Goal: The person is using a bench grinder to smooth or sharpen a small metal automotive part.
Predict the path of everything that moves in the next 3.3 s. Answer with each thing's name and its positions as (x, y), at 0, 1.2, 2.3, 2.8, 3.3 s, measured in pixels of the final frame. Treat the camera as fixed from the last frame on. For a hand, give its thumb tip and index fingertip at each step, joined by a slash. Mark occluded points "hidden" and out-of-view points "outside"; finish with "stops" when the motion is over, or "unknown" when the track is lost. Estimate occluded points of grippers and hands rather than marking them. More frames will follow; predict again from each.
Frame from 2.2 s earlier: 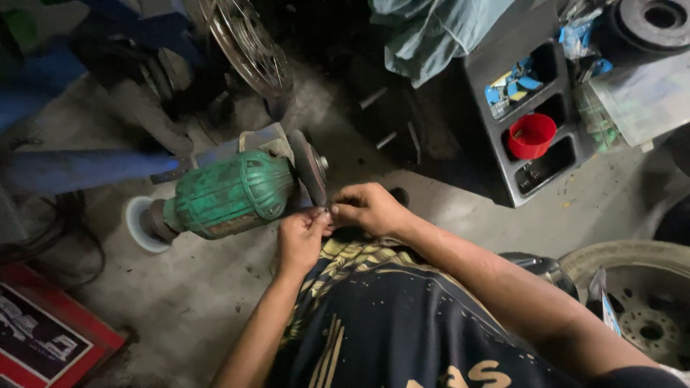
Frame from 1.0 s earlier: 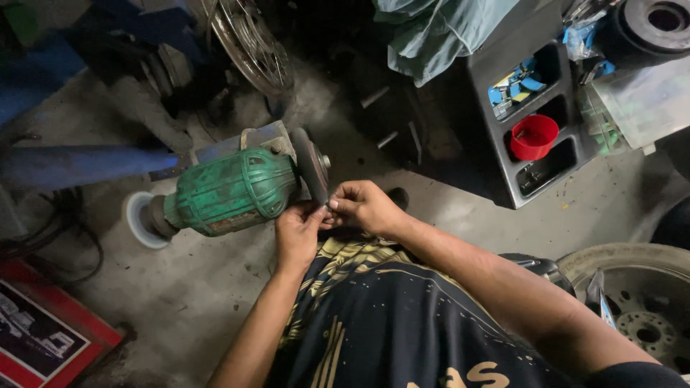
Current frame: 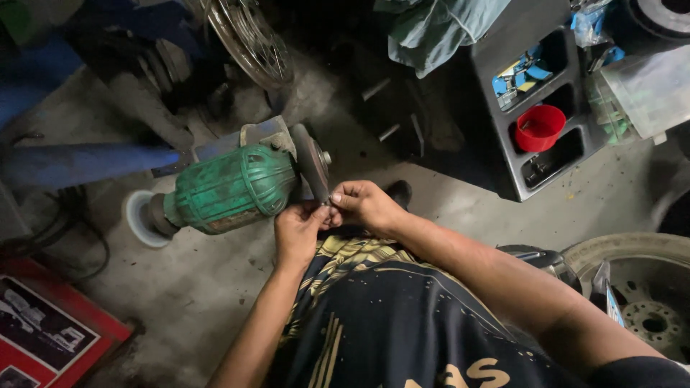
small metal part: (329, 203) (328, 204) (328, 204) (325, 206) (436, 197)
left hand: (326, 206)/(332, 209) (324, 205)/(326, 206) (323, 209)/(327, 212) (320, 210)/(324, 215) (317, 205)/(317, 202)
right hand: (335, 195)/(332, 204) (332, 202)/(334, 204) (335, 196)/(332, 207) (332, 198)/(329, 210) (443, 205)/(445, 201)

